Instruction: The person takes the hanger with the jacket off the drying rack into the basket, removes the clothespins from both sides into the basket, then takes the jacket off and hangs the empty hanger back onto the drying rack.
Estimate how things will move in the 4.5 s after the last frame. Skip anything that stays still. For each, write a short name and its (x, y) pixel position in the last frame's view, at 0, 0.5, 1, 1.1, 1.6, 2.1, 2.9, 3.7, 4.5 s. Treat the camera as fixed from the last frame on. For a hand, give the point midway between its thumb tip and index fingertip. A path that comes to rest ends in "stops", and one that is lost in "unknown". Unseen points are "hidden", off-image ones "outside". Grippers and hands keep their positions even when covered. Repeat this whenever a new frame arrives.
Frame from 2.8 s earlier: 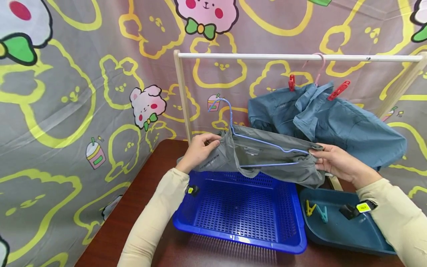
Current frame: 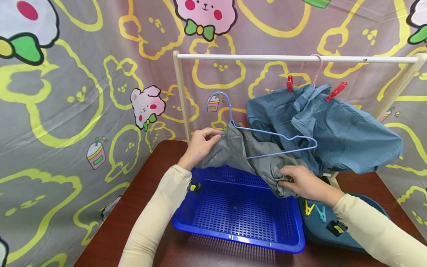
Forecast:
light blue wire hanger: (234, 130) (236, 131) (239, 138) (239, 137) (240, 142) (243, 144) (246, 144) (261, 138) (275, 137)
grey jacket: (250, 156) (254, 160) (251, 163) (251, 163) (253, 167) (252, 167) (254, 168) stops
left hand: (221, 135) (223, 136) (225, 142) (225, 142) (226, 144) (228, 145) (232, 147) (224, 149) (214, 153)
right hand: (282, 183) (268, 196) (270, 186) (272, 181) (290, 158) (290, 162) (296, 163) (313, 159) (327, 161)

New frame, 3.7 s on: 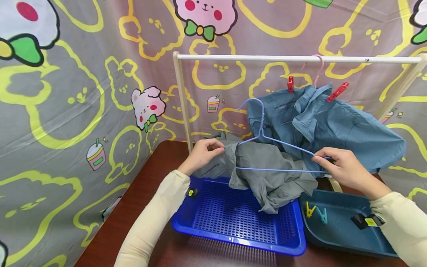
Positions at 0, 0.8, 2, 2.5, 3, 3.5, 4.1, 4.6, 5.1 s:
light blue wire hanger: (262, 139) (275, 138) (290, 126) (281, 125) (277, 124) (276, 123) (273, 119) (263, 108) (251, 96)
grey jacket: (256, 171) (254, 172) (251, 172) (250, 177) (249, 177) stops
left hand: (225, 150) (214, 154) (211, 165) (228, 181) (233, 194) (211, 141) (184, 121) (189, 123) (187, 125)
right hand: (314, 160) (328, 162) (344, 155) (333, 155) (328, 154) (327, 153) (324, 148) (312, 136) (300, 123)

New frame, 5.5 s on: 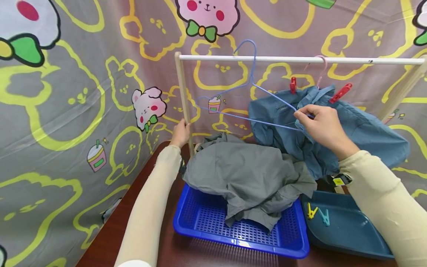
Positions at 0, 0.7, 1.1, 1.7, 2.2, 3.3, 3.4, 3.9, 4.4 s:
light blue wire hanger: (250, 87) (230, 92) (223, 93) (215, 93) (211, 93) stops
left hand: (189, 126) (189, 125) (189, 125) (189, 126) (190, 140) (197, 167) stops
right hand: (295, 115) (272, 113) (262, 114) (252, 123) (266, 131) (289, 175) (288, 176) (287, 178) (288, 173)

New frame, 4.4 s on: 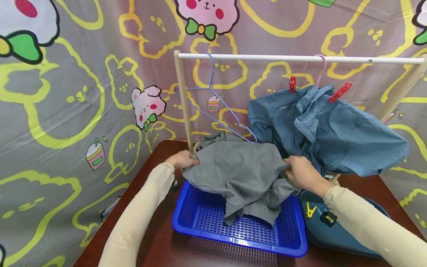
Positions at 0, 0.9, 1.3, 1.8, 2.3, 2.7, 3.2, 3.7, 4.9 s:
grey jacket: (242, 176) (237, 178) (237, 180) (242, 183) (245, 184) (246, 183) (249, 184) (247, 184) (243, 184)
left hand: (195, 165) (194, 164) (198, 154) (222, 152) (234, 157) (233, 153) (239, 172) (235, 199) (209, 158)
right hand: (287, 172) (273, 212) (273, 214) (288, 183) (288, 182) (289, 182) (289, 181) (288, 181) (255, 161)

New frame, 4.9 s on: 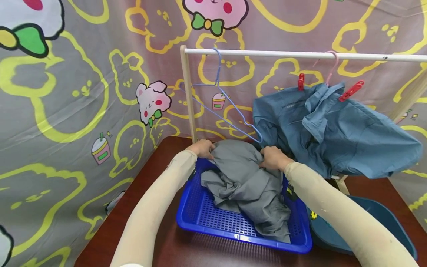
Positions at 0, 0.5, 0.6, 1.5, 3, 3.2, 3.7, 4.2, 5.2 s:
grey jacket: (248, 183) (248, 183) (248, 183) (245, 183) (245, 188) (245, 188) (245, 187) (243, 188) (239, 200)
left hand: (213, 156) (212, 158) (212, 158) (218, 149) (229, 155) (231, 157) (228, 153) (230, 160) (228, 159)
right hand: (260, 160) (266, 158) (266, 159) (259, 210) (250, 156) (250, 158) (254, 153) (255, 159) (254, 193)

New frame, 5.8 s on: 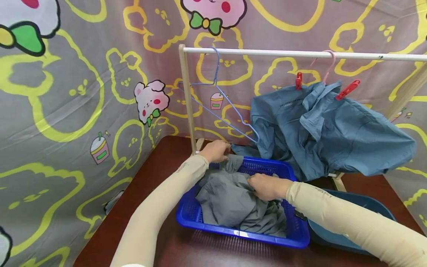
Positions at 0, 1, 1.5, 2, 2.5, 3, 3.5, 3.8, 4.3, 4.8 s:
left hand: (229, 157) (233, 154) (231, 186) (230, 191) (222, 179) (215, 177) (230, 180) (232, 191) (228, 195) (228, 199)
right hand: (252, 193) (251, 193) (253, 173) (238, 163) (247, 162) (256, 191) (257, 190) (253, 190) (247, 197) (246, 202)

